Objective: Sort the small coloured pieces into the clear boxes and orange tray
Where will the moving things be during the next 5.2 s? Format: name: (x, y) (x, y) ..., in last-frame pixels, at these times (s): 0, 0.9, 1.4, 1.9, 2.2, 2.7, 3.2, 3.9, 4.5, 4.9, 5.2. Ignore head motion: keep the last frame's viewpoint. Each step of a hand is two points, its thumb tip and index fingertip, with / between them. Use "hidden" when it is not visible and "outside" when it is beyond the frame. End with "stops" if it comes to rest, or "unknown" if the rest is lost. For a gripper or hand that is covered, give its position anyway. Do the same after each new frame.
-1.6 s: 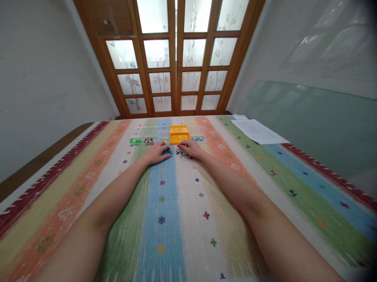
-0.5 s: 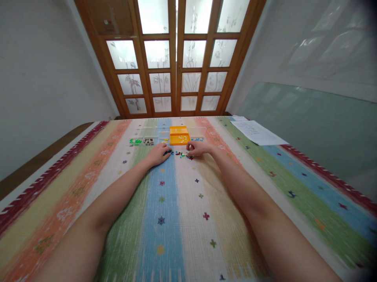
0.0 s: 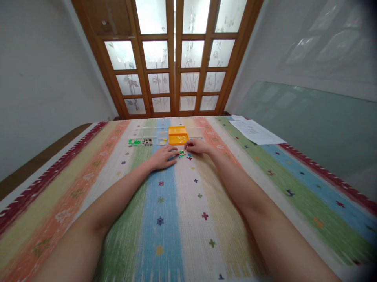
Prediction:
small blue piece: hidden (181, 151) (179, 151) (179, 152) (179, 149) (187, 137) hidden hidden hidden hidden hidden
left hand: (176, 162)/(182, 155) (174, 157)/(177, 158) (168, 151)/(170, 152) (165, 149)/(167, 150) (165, 150)/(167, 150) (165, 150)/(168, 151) (166, 151)/(168, 152) (171, 153)/(172, 154) (171, 153)/(171, 155) (170, 151)/(170, 153) (168, 148)/(168, 149)
right hand: (187, 151)/(185, 151) (184, 154)/(182, 154) (184, 155)/(179, 155) (183, 156)/(180, 155) (182, 151)/(180, 152) (188, 139)/(187, 139) (189, 138)/(188, 137) (184, 142)/(182, 141) (182, 144)/(180, 143) stops

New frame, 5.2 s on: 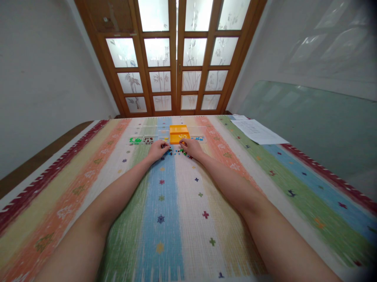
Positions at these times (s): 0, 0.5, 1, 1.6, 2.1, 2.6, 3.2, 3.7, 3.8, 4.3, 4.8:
small brown piece: (168, 146) (152, 139) (147, 138) hidden hidden hidden hidden hidden hidden hidden hidden
small blue piece: hidden hidden (173, 151) (172, 152) (177, 145) (188, 137) hidden hidden hidden hidden hidden
small blue piece: hidden hidden hidden hidden hidden hidden hidden (185, 148) (185, 148) (186, 149) (195, 134)
left hand: (169, 147)/(169, 148) (153, 139)/(153, 140) (147, 139)/(148, 139) (151, 139)/(152, 140) (157, 141)/(158, 143) (164, 148)/(165, 148) stops
right hand: (181, 144)/(180, 144) (176, 150)/(174, 150) (175, 152)/(173, 152) (174, 154)/(173, 153) (178, 146)/(177, 148) (189, 137)/(187, 138) (190, 136)/(188, 136) (188, 148)/(185, 149) (189, 149)/(185, 150) (190, 149)/(186, 150) (197, 135)/(195, 135)

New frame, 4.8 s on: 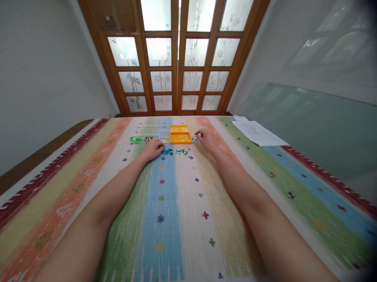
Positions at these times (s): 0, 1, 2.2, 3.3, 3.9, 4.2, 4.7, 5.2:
small green piece: hidden hidden (163, 149) (152, 139) (138, 135) hidden hidden hidden
left hand: (163, 147)/(164, 148) (163, 148)/(164, 149) (162, 151)/(165, 151) (150, 140)/(151, 139) (138, 136)/(138, 134) (154, 143)/(156, 143) (161, 149)/(162, 150) (161, 149)/(162, 150)
right hand: (198, 136)/(196, 135) (200, 135)/(199, 136) (185, 148)/(183, 149) (185, 146)/(183, 148) (184, 146)/(183, 149) (184, 147)/(183, 148) (169, 158)/(165, 155) (166, 161)/(163, 156)

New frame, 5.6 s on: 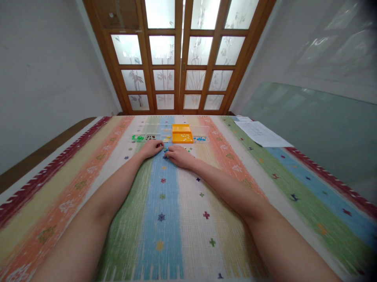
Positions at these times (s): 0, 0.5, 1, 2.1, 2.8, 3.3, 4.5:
small blue piece: (165, 156) (169, 156) (166, 157) (195, 137) hidden hidden hidden
small brown piece: hidden hidden hidden (165, 149) (159, 140) (155, 137) hidden
left hand: (162, 147)/(163, 149) (163, 147)/(164, 149) (163, 147)/(163, 148) (163, 152)/(166, 152) (158, 143)/(159, 141) (155, 139)/(155, 138) (164, 147)/(166, 146)
right hand: (168, 158)/(165, 158) (170, 158)/(169, 159) (168, 158)/(167, 159) (197, 137)/(195, 137) (192, 140)/(190, 139) (187, 142)/(185, 142) (172, 156)/(169, 154)

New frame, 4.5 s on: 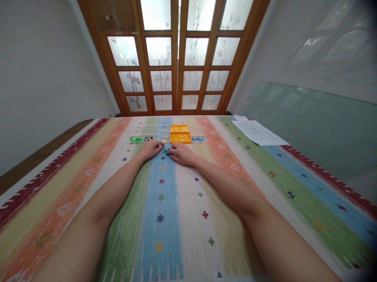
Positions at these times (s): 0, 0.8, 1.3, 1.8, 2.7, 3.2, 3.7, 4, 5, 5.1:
small blue piece: (167, 153) (167, 157) (176, 146) (198, 135) hidden hidden hidden hidden hidden hidden
small brown piece: hidden hidden hidden hidden (166, 150) (167, 150) (157, 140) (146, 135) hidden hidden
left hand: (162, 148)/(164, 147) (162, 148)/(164, 148) (162, 149)/(165, 149) (164, 149)/(166, 149) (166, 153)/(166, 153) (165, 154)/(167, 155) (157, 142)/(158, 142) (147, 136)/(146, 137) (152, 139)/(152, 140) (153, 139)/(152, 140)
right hand: (170, 156)/(167, 155) (169, 160)/(166, 160) (177, 147)/(176, 148) (200, 135)/(199, 135) (191, 139)/(189, 139) (189, 139)/(188, 141) (189, 141)/(187, 142) (186, 142)/(185, 143) (167, 159)/(164, 154) (167, 159)/(164, 155)

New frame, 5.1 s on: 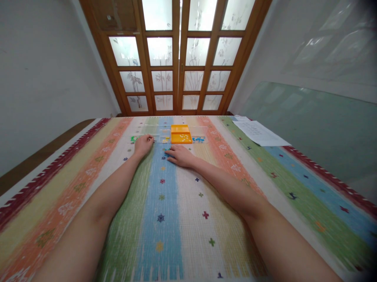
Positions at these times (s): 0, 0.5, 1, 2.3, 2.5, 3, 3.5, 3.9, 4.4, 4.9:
small green piece: hidden hidden (164, 149) (153, 138) (143, 134) (131, 135) (133, 136) hidden hidden hidden
small blue piece: hidden (167, 153) (169, 151) (171, 152) (171, 152) (171, 152) (171, 153) (171, 153) (195, 136) (194, 138)
left hand: (153, 139)/(153, 140) (158, 142)/(158, 143) (164, 151)/(164, 151) (152, 138)/(153, 138) (143, 135)/(143, 135) (131, 135)/(130, 136) (133, 136)/(133, 136) (141, 136)/(141, 136) (160, 145)/(161, 145) (166, 151)/(169, 150)
right hand: (168, 159)/(165, 155) (169, 156)/(166, 154) (170, 155)/(169, 154) (173, 154)/(172, 155) (173, 154)/(172, 155) (172, 155)/(172, 156) (173, 156)/(172, 156) (172, 155)/(172, 155) (197, 137)/(196, 137) (197, 139)/(196, 138)

